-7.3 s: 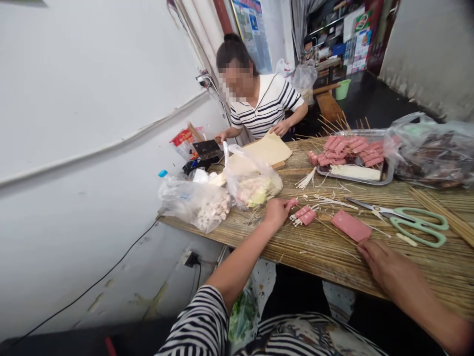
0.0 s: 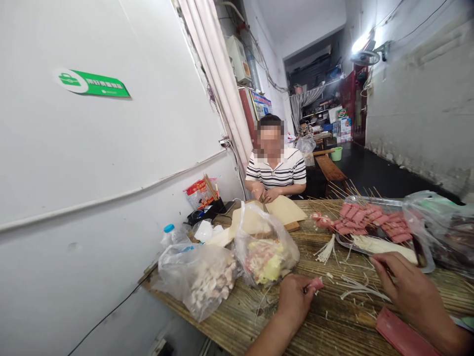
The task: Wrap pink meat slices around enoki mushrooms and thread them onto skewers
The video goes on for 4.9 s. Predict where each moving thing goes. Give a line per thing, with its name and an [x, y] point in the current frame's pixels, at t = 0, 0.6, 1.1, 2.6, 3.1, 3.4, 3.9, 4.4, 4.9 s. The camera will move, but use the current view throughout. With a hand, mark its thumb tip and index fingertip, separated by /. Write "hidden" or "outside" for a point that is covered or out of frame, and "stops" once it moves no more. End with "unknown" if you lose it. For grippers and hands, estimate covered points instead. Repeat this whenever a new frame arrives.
skewer with pink meat rolls: [324, 221] [347, 258] hidden [355, 274] stops
bare bamboo skewer: hidden hidden hidden hidden hidden hidden [374, 311] [364, 334] [364, 336]
right hand: [372, 264]/[371, 261] [434, 322]/[426, 315] unknown

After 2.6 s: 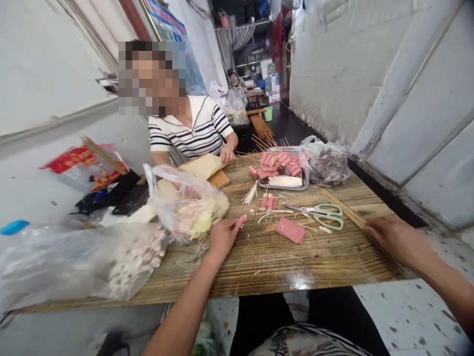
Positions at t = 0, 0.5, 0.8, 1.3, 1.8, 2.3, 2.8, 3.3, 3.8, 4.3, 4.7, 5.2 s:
bare bamboo skewer: hidden hidden hidden [275, 220] [269, 236] [269, 237] [268, 237] [268, 237] [267, 235] [267, 235] [265, 236] [263, 235]

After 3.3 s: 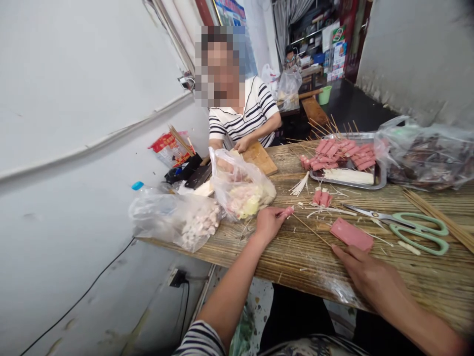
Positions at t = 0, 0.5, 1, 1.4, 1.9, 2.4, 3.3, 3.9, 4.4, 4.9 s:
right hand: [352, 261]/[333, 248] [351, 258]/[330, 247] [345, 255]/[325, 246] [333, 248]/[318, 244] [323, 240]/[312, 238] [325, 230]/[318, 229] [314, 201]/[314, 195] [312, 202]/[311, 193] [347, 246]/[342, 236] [358, 214]/[358, 221]

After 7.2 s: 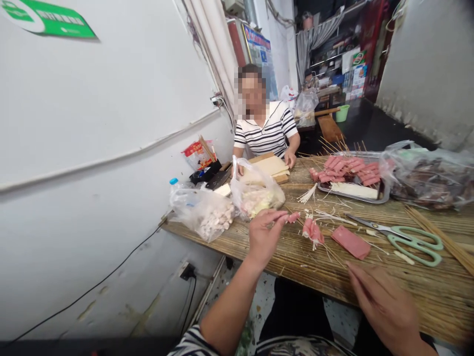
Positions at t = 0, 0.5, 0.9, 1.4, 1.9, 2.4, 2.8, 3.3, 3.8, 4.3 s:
pink meat and enoki roll: [293, 218] [296, 217] [295, 217] [294, 217] [294, 220] [293, 215] [292, 218] [292, 218] [292, 218] [306, 219]
skewer with pink meat rolls: [313, 231] [317, 233] [315, 231] [309, 234] [309, 237] [311, 236] [322, 228] [316, 228] stops
left hand: [287, 215]/[289, 213] [299, 219]/[302, 215] [298, 219]/[297, 213] [299, 218]/[300, 212] [302, 220]/[300, 220] [300, 216]/[300, 210] [287, 221]/[289, 217] [286, 222]/[288, 218] [294, 221]/[296, 216] [318, 236]/[311, 218]
right hand: [353, 277]/[344, 263] [356, 276]/[352, 265] [353, 275]/[345, 265] [344, 277]/[337, 270] [344, 278]/[335, 273] [346, 278]/[337, 273] [356, 270]/[349, 263] [350, 266]/[345, 261] [350, 267]/[344, 262] [348, 264]/[339, 262]

